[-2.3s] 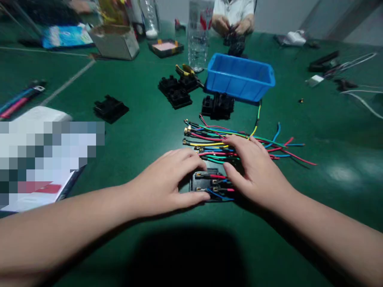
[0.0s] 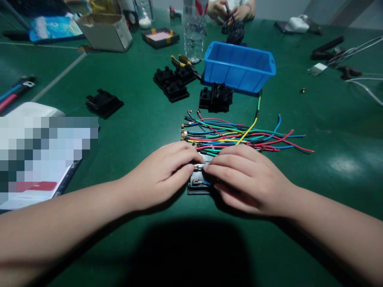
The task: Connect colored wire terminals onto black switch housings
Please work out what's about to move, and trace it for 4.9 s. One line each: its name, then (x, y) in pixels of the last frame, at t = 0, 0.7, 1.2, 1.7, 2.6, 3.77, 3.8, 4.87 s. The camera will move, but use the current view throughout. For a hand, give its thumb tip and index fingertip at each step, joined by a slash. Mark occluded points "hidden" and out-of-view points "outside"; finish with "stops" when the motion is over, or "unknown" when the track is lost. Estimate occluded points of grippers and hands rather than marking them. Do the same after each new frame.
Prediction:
black switch housing with red and blue wires: (203, 176) (204, 176) (204, 169) (205, 168) (208, 168) (211, 164) (211, 162) (240, 108)
left hand: (195, 164)/(204, 167) (197, 166)/(202, 161) (200, 169)/(205, 156) (200, 177)/(208, 156) (202, 183)/(209, 154) (204, 177)/(210, 151) (204, 176)/(209, 152) (194, 152)/(195, 133)
right hand: (217, 184)/(205, 174) (210, 189)/(208, 168) (214, 178)/(206, 161) (215, 177)/(208, 157) (216, 177)/(209, 161) (213, 178)/(212, 145) (213, 177)/(213, 144) (271, 109)/(265, 117)

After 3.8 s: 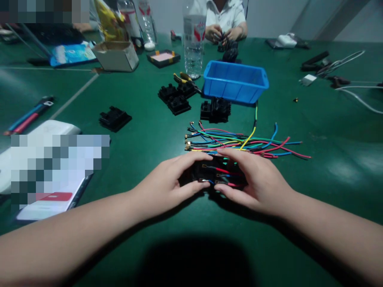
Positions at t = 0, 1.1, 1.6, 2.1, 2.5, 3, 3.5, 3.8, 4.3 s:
black switch housing with red and blue wires: (214, 171) (237, 121) (231, 110) (227, 103) stops
black switch housing: (223, 110) (223, 110) (223, 110) (223, 110) (218, 108) (223, 108) (210, 186) (207, 191) (208, 188)
left hand: (208, 183)/(212, 161) (199, 162)/(199, 144) (199, 165)/(203, 158) (198, 168)/(204, 164) (199, 168)/(203, 166) (199, 167)/(204, 166) (192, 157)/(193, 155) (197, 175)/(204, 175) (205, 191)/(208, 175)
right hand: (217, 185)/(215, 154) (266, 121)/(261, 127) unknown

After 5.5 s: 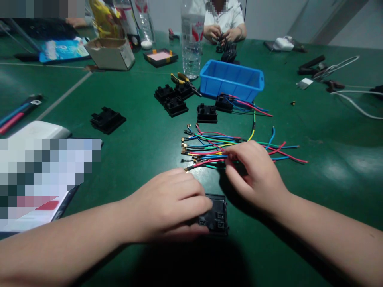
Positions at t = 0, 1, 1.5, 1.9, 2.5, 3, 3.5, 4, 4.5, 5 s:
red wire with brass terminal: hidden hidden hidden hidden hidden (215, 161) (212, 172) (207, 184) (206, 182) (207, 174)
left hand: (208, 225)/(205, 209) (206, 217)/(207, 202) (208, 221)/(207, 204) (208, 222)/(208, 203) (207, 209)/(209, 197) (195, 180)/(202, 175) (189, 169)/(195, 160) (194, 175)/(203, 173) (195, 179)/(205, 175) (194, 187)/(212, 185)
right hand: (226, 163)/(221, 158) (223, 160)/(212, 155) (221, 162)/(214, 155) (221, 164)/(214, 153) (226, 163)/(216, 160) (233, 169)/(219, 166) (231, 188)/(219, 189) (221, 207)/(216, 206) (225, 221)/(212, 208) (223, 190)/(206, 174)

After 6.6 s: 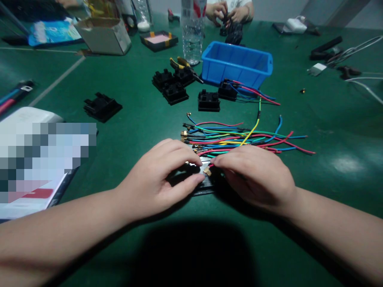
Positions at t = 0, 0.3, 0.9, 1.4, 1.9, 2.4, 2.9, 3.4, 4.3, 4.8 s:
red wire with brass terminal: (213, 164) (210, 167) (211, 171) (211, 174) (211, 174) (212, 174) (212, 173) (211, 175) (215, 173) (215, 174)
left hand: (200, 174)/(202, 167) (203, 180)/(203, 172) (200, 177)/(205, 172) (200, 180)/(207, 177) (200, 178)/(206, 176) (200, 180)/(204, 174) (187, 176)/(191, 178) (189, 176)/(194, 177) (196, 177)/(198, 181) (199, 181)/(207, 177)
right hand: (223, 172)/(211, 170) (221, 175)/(211, 176) (218, 181)/(209, 176) (219, 180)/(210, 180) (218, 179)/(212, 180) (218, 178)/(213, 178) (218, 177)/(212, 179) (218, 179)/(213, 179) (221, 176)/(216, 179) (222, 178)/(216, 180)

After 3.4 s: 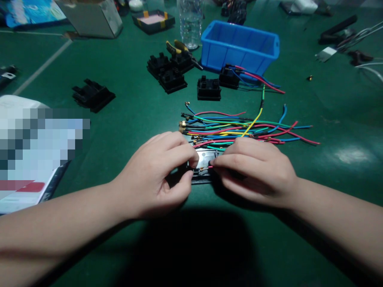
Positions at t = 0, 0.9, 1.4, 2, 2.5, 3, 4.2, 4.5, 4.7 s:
left hand: (188, 168)/(194, 168) (195, 168)/(197, 172) (199, 172)/(207, 168) (198, 171)/(206, 170) (200, 173)/(206, 169) (200, 173)/(204, 171) stops
right hand: (219, 170)/(214, 171) (222, 167)/(217, 170) (223, 170)/(217, 171) (221, 171)/(218, 173) (221, 167)/(228, 178) (222, 170)/(220, 177) stops

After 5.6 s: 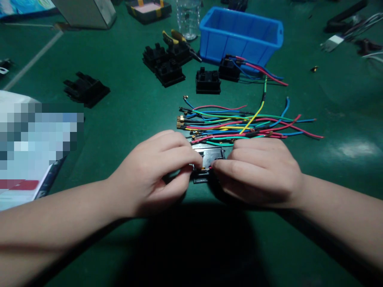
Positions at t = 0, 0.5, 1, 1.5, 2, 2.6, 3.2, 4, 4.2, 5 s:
left hand: (189, 165)/(202, 171) (188, 164)/(201, 174) (189, 164)/(199, 174) (188, 165)/(196, 177) (187, 165)/(197, 175) (188, 166)/(198, 174) (194, 168)/(202, 167) (196, 169)/(196, 172) (196, 169)/(197, 171) (182, 164)/(194, 173)
right hand: (217, 174)/(218, 174) (216, 173)/(216, 172) (219, 176)/(208, 174) (219, 176)/(207, 174) (221, 176)/(208, 176) (220, 175)/(208, 176) (217, 170)/(217, 173) (218, 175)/(232, 186) (216, 176)/(227, 183) (221, 181)/(205, 170)

